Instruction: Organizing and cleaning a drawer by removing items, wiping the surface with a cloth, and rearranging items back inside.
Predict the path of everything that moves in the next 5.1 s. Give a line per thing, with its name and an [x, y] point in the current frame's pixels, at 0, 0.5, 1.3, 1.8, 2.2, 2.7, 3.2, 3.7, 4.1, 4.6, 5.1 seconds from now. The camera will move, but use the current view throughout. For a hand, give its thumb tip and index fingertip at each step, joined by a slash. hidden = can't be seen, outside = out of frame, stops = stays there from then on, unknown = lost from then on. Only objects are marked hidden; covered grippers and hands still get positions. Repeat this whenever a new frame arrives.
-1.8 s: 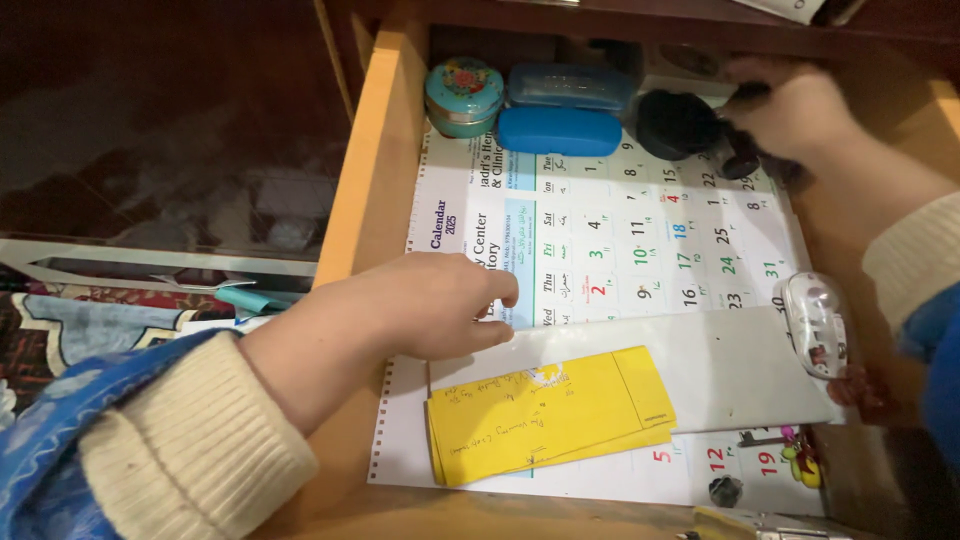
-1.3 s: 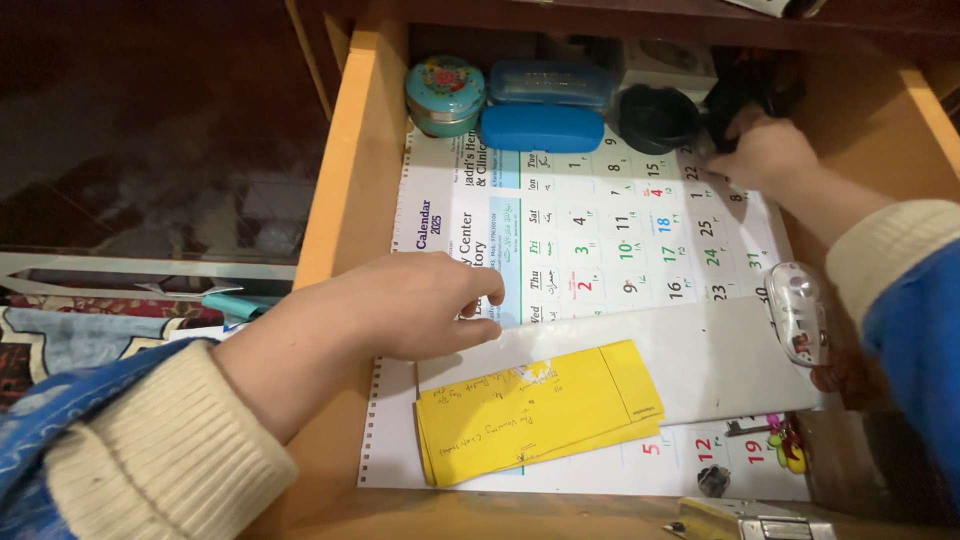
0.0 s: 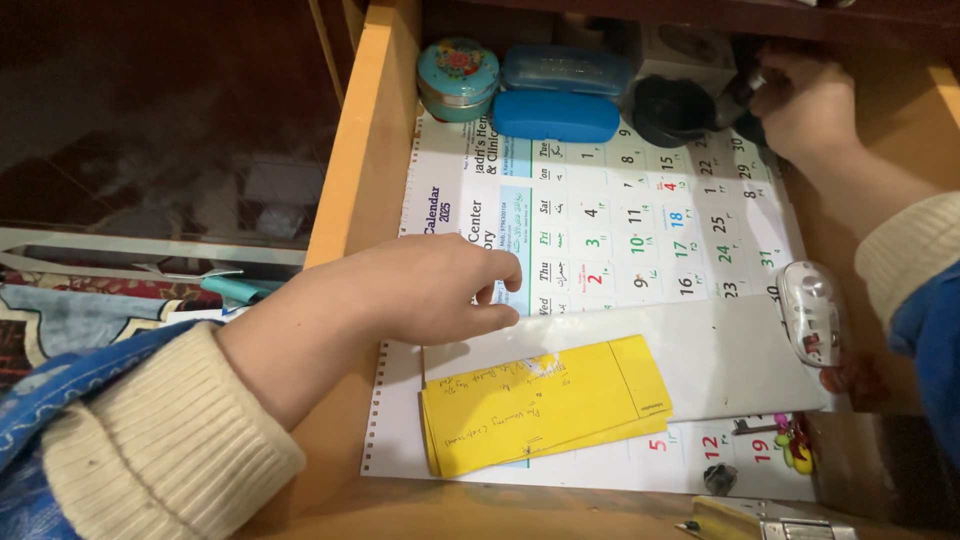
white oval plastic case: [811, 314] [811, 314] [813, 329] [772, 218] stops
key with colorful keychain: [787, 441] [787, 441] [787, 441] [787, 441] [787, 441] [787, 441] [787, 441] [750, 441] [781, 463] [778, 432] [775, 394]
left hand: [513, 314]/[509, 300] [510, 334]/[504, 315] [513, 340]/[509, 314] [513, 344]/[507, 316] [502, 347]/[491, 331] [472, 367]/[484, 333] [471, 365]/[484, 330] [487, 353]/[492, 324] [512, 344]/[507, 318] stops
right hand: [764, 89]/[756, 64] [781, 214]/[817, 186] [775, 324]/[808, 297] [767, 232]/[761, 183] [793, 299]/[785, 232] [869, 398]/[850, 389] [820, 397]/[805, 407] [791, 446]/[798, 454] [786, 425]/[796, 425] [758, 448]/[756, 450] [791, 392]/[775, 376]

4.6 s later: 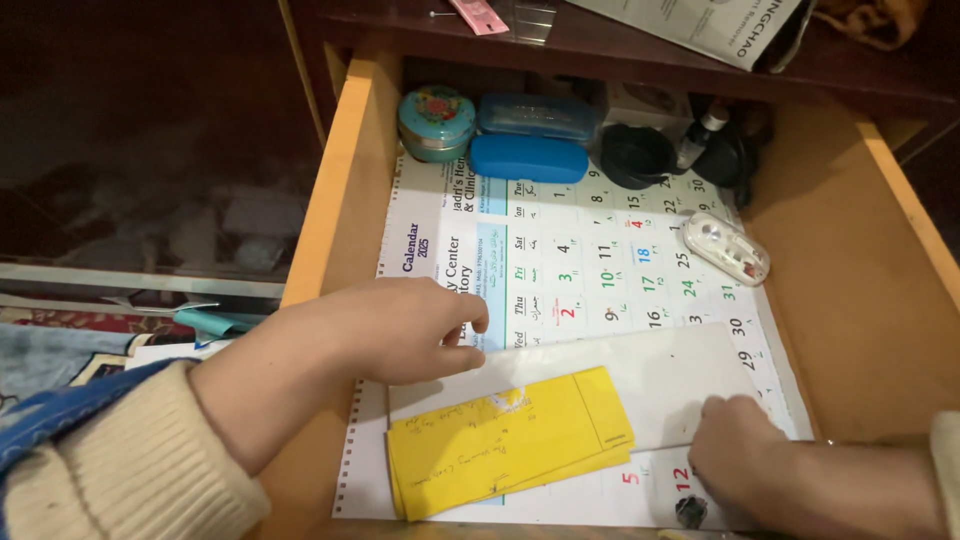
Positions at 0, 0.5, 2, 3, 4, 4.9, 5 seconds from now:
key with colorful keychain: [736, 446] [728, 408] hidden [832, 44] stops
brown packing tape roll: [840, 486] [840, 486] [840, 486] outside outside stops
left hand: [479, 358]/[476, 338] [478, 357]/[475, 338] [466, 345]/[468, 334] [474, 343]/[471, 311] [476, 342]/[472, 310] outside outside
right hand: [723, 464]/[723, 467] [741, 406]/[727, 390] [852, 170]/[882, 158] outside outside/[516, 47] unknown

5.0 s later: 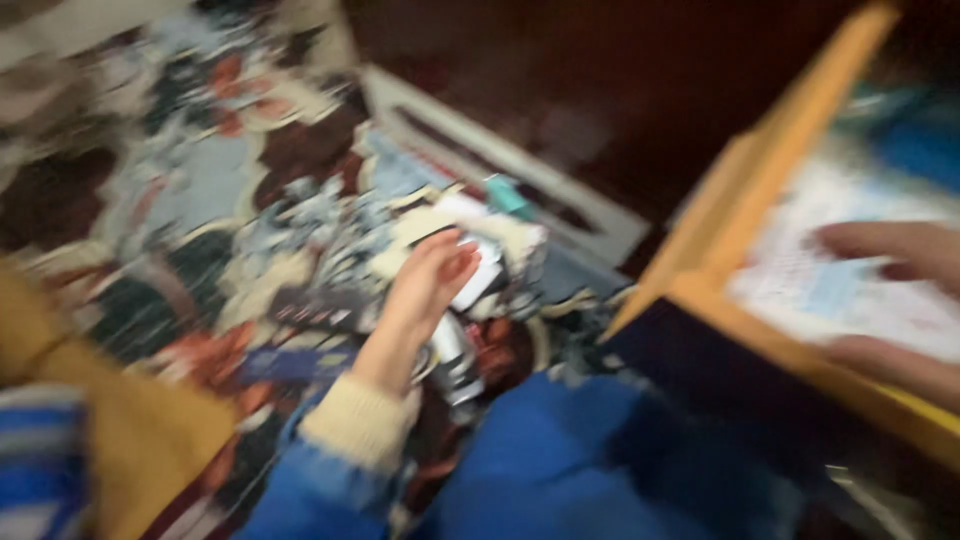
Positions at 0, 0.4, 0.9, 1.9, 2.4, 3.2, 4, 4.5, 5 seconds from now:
yellow and white envelopes: [915, 405] [915, 405] [915, 405] [935, 376] outside outside hidden hidden hidden
blue pen: hidden hidden hidden hidden outside [926, 405] outside outside outside
left hand: [457, 250]/[456, 236] outside [909, 314]/[906, 224] [884, 403]/[932, 294] [959, 261]/[944, 282] [899, 412]/[866, 370] outside outside outside
right hand: [838, 346]/[823, 230] outside outside outside/[935, 377] outside outside outside outside outside

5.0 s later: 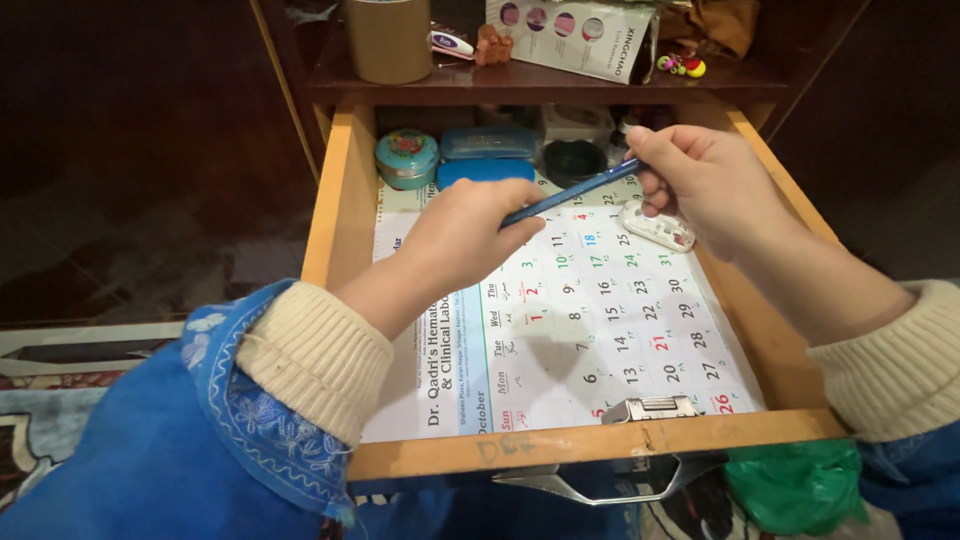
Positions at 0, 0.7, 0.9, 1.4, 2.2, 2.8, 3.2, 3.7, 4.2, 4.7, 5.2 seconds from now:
blue pen: [573, 191] [573, 197] [574, 194] [569, 182] [488, 57] [477, 57] stops
orange-brown cloth: [717, 25] [717, 25] [717, 25] [717, 25] [717, 25] [717, 25] [717, 25] outside [641, 63] [528, 244] [503, 251]
left hand: [530, 220]/[541, 201] [527, 228]/[530, 214] [528, 224]/[531, 208] [517, 216]/[520, 197] [500, 243]/[486, 233] [495, 251]/[475, 246] [511, 257]/[497, 235] [528, 281]/[512, 258] [520, 241]/[503, 186] [520, 206]/[534, 150] [513, 163]/[535, 183]
right hand: [634, 131]/[634, 164] [622, 161]/[618, 167] [625, 154]/[622, 166] [619, 173]/[616, 156] [509, 73]/[521, 78] [522, 87]/[528, 71] unknown

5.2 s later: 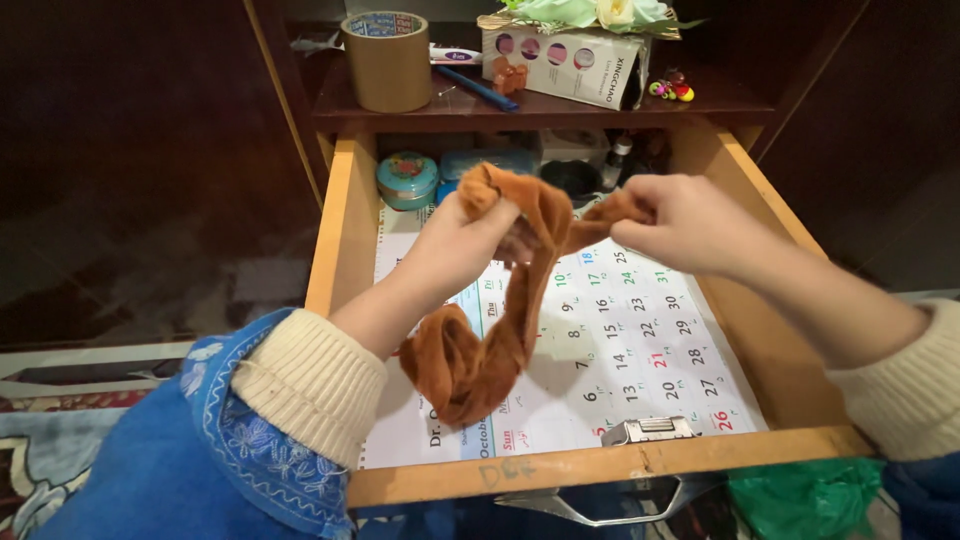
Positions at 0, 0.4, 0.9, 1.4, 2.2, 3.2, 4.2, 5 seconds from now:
orange-brown cloth: [510, 285] [519, 305] [517, 301] [611, 207] [526, 273] [541, 269] [617, 202] [565, 276]
left hand: [518, 199]/[539, 217] [492, 201]/[512, 183] [546, 213]/[535, 153] [569, 305]/[552, 304] [536, 237]/[565, 208] [552, 209]/[547, 177] [593, 338]/[587, 283] [522, 227]/[536, 233]
right hand: [619, 230]/[635, 227] [617, 177]/[632, 191] [562, 287]/[540, 223] [729, 96]/[665, 100] [590, 286]/[553, 172] [569, 231]/[555, 226] [688, 165]/[670, 115] [598, 251]/[567, 240]

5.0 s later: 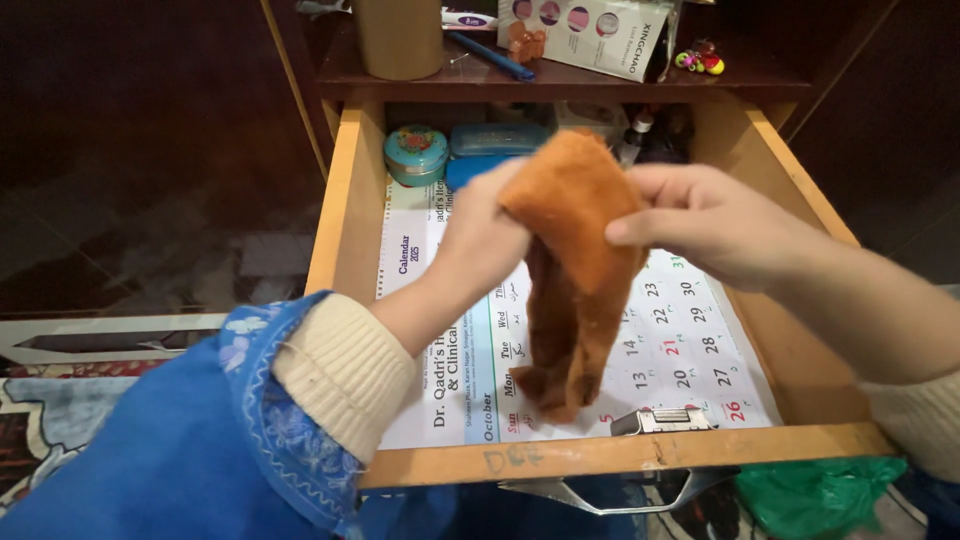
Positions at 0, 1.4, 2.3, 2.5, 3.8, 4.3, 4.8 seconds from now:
orange-brown cloth: [578, 255] [592, 195] [657, 276] [604, 308] [511, 277] [495, 300] [459, 367]
left hand: [532, 203]/[547, 210] [567, 220]/[566, 176] [518, 190]/[513, 172] [520, 200]/[514, 183] [475, 165]/[483, 154] [475, 160]/[482, 150] [483, 159]/[488, 148]
right hand: [613, 230]/[580, 218] [622, 194]/[582, 151] [663, 257]/[668, 239] [592, 295]/[569, 271] [511, 254]/[486, 230] [468, 267]/[455, 262] [437, 388]/[417, 408]

